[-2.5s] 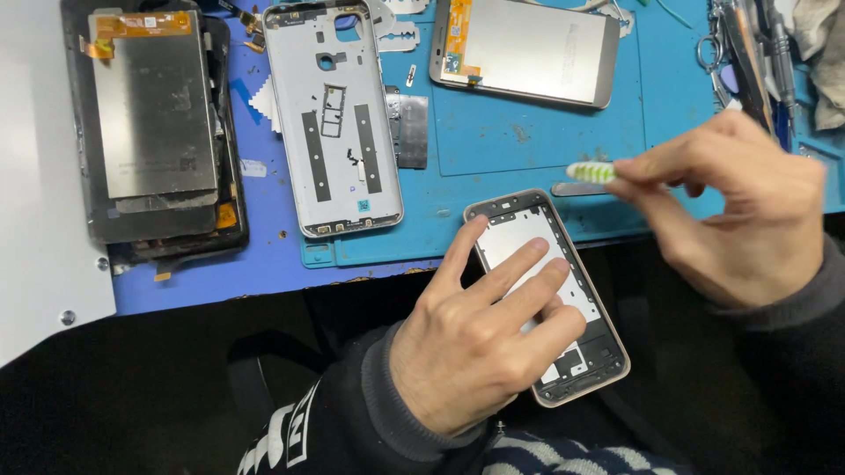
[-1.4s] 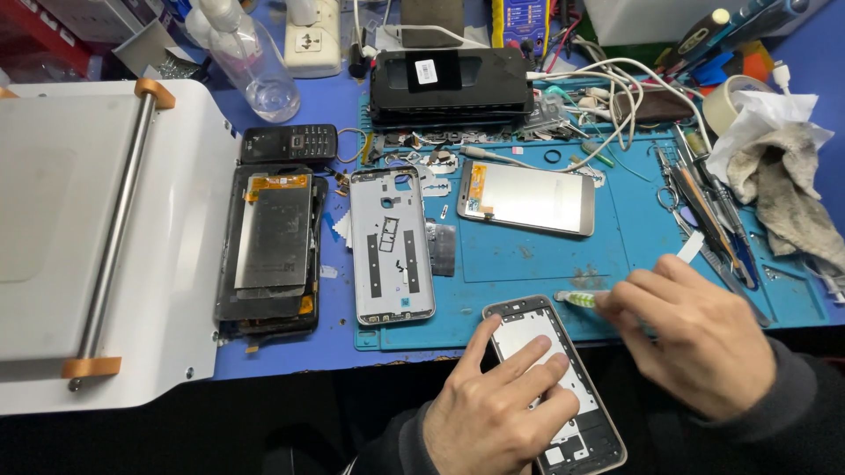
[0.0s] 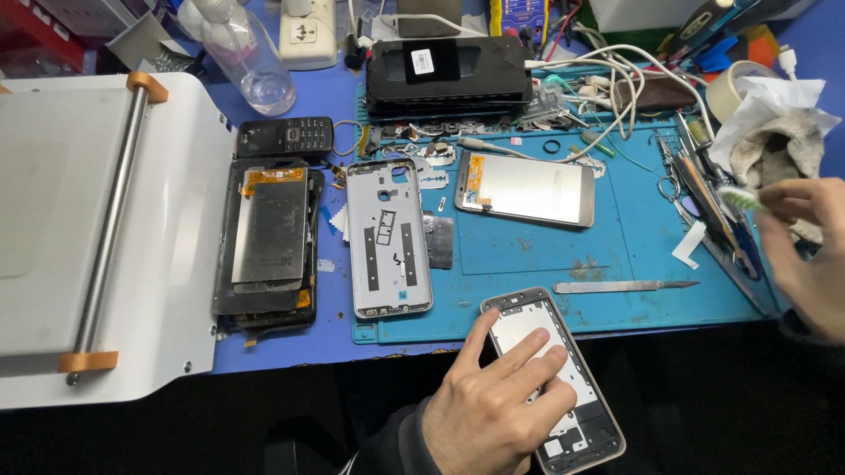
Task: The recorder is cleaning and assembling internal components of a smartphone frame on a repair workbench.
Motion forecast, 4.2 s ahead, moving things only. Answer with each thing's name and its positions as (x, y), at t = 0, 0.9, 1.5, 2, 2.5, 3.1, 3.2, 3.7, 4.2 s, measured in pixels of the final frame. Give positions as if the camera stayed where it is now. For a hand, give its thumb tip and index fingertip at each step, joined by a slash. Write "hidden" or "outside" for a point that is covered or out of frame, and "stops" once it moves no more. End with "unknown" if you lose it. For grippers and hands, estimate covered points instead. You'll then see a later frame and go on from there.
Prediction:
smartphone mid-frame with gold rim: (553, 383) (569, 386) (559, 380) (551, 375) (537, 333) (566, 337) (570, 342) (564, 341) (591, 328)
green and white toothbrush: (750, 201) (671, 228) stops
flat metal scalpel: (625, 286) (625, 286) (611, 296) (641, 265) (674, 230) (677, 256) stops
left hand: (556, 410)/(549, 399) (560, 407)/(560, 392) (550, 391)/(547, 365) (543, 382)/(536, 359) (545, 362)/(550, 345) (557, 365)/(577, 346) (539, 344)/(563, 309) (580, 368)/(589, 320) outside
right hand: (754, 216)/(774, 196) (578, 334)/(582, 319) (624, 320)/(605, 286) (641, 282)/(644, 266) (680, 240)/(686, 227) (643, 333)/(613, 319) (646, 331)/(616, 319) (635, 323)/(605, 312) (651, 296)/(626, 293)

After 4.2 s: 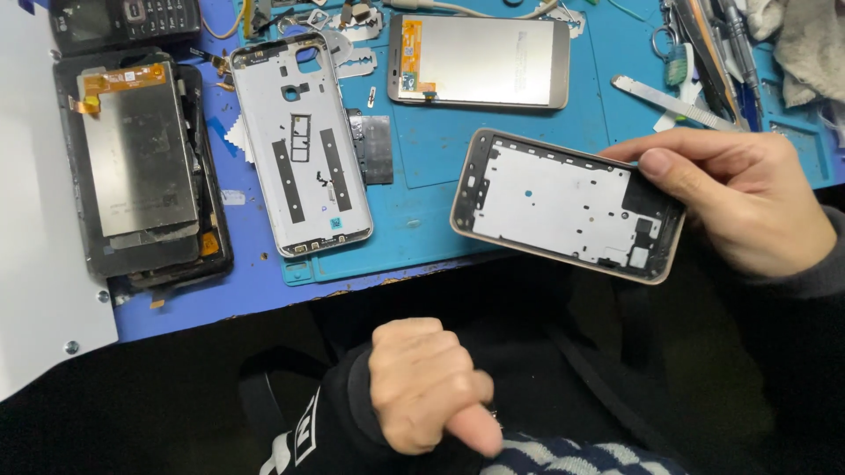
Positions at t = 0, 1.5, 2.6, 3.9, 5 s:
smartphone mid-frame with gold rim: (569, 206) (470, 163) (517, 195) (558, 240) (517, 183)
flat metal scalpel: (687, 108) (687, 108) (687, 108) (687, 108) (724, 117)
left hand: (512, 451)/(471, 396) (468, 189)/(478, 179) (509, 217)/(519, 206) (536, 256)/(552, 246) (454, 226)/(434, 204)
right hand: (649, 162)/(615, 160) (683, 111)/(658, 99) (648, 106)/(614, 74) (606, 176)/(599, 126) (742, 158)/(735, 142)

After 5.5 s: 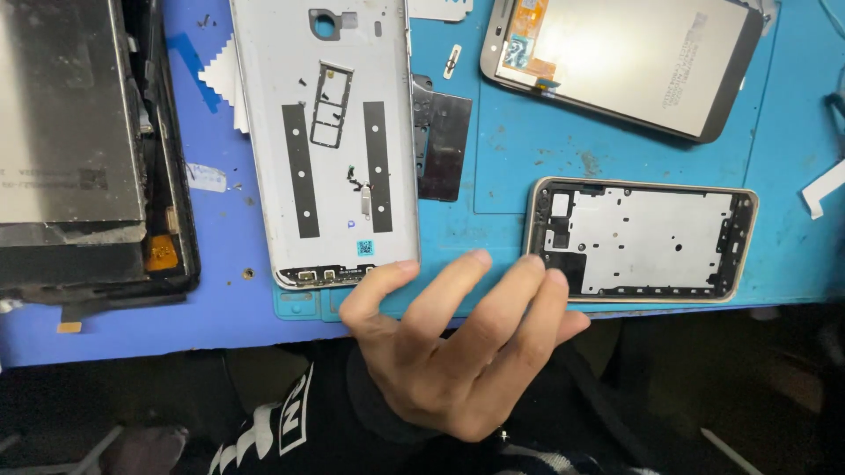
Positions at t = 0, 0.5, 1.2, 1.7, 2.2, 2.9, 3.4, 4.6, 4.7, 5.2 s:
flat metal scalpel: hidden hidden (699, 184) (696, 202) (679, 203) (682, 215) (686, 210) (682, 234) (683, 233) (681, 247)
left hand: (583, 311)/(549, 289) (576, 327)/(540, 266) (570, 316)/(534, 262) (571, 321)/(532, 263) (564, 321)/(534, 264) stops

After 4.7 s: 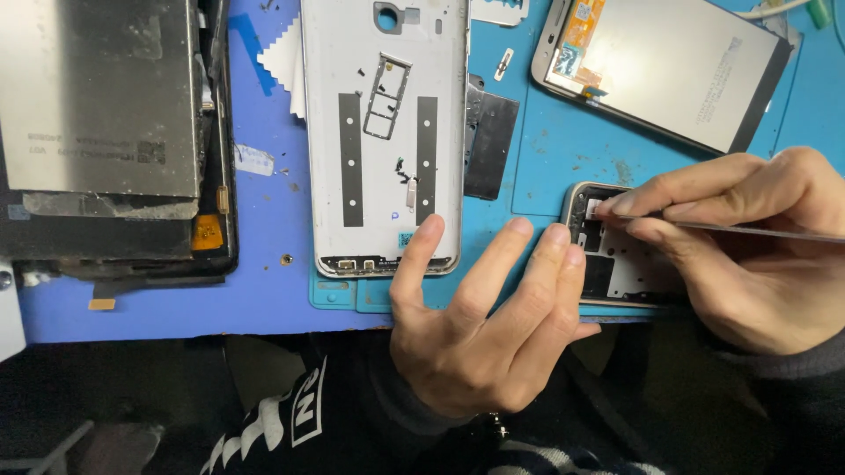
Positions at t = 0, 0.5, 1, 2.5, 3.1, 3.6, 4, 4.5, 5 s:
flat metal scalpel: (739, 230) (739, 242) (737, 242) (735, 236) (740, 237) (735, 237) (734, 236) (725, 260) (721, 281)
right hand: (647, 211)/(711, 199) (636, 215)/(706, 201) (640, 214)/(705, 202) (640, 214)/(706, 195) (645, 211)/(700, 199) (640, 212)/(691, 200) (639, 213)/(707, 198) (637, 211)/(682, 229) (626, 225)/(672, 243)

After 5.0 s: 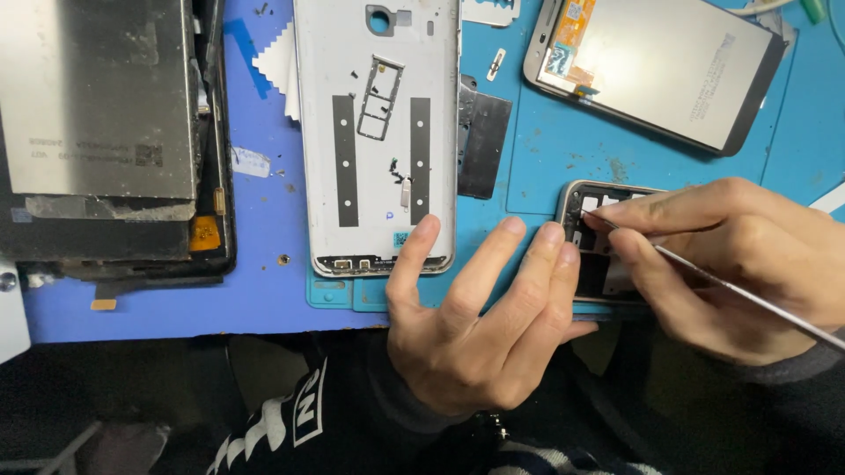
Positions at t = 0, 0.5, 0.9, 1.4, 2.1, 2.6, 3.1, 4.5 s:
flat metal scalpel: (718, 280) (716, 294) (715, 292) (713, 304) (741, 229) (740, 197) (741, 200) (746, 226)
right hand: (624, 224)/(669, 242) (613, 232)/(655, 248) (608, 231)/(654, 251) (605, 235)/(657, 256) (651, 213)/(690, 218) (670, 201)/(712, 190) (684, 190)/(714, 181) (680, 204)/(719, 206)

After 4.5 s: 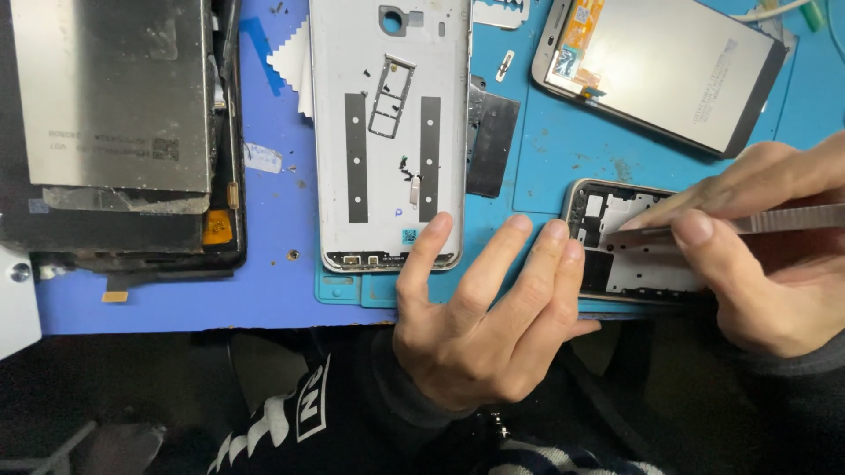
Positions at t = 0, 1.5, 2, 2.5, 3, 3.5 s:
green and white toothbrush: hidden hidden outside (646, 246) (604, 212) (584, 221)
flat metal scalpel: (743, 224) (801, 239) (801, 239) hidden hidden hidden
left hand: (605, 313)/(570, 248) (614, 327)/(650, 320) (603, 330)/(628, 306) (565, 329)/(593, 296) (572, 324)/(580, 286) (565, 325)/(575, 286)
right hand: (679, 204)/(716, 206) outside outside (697, 271)/(684, 238) (666, 219)/(622, 196) (621, 239)/(593, 194)

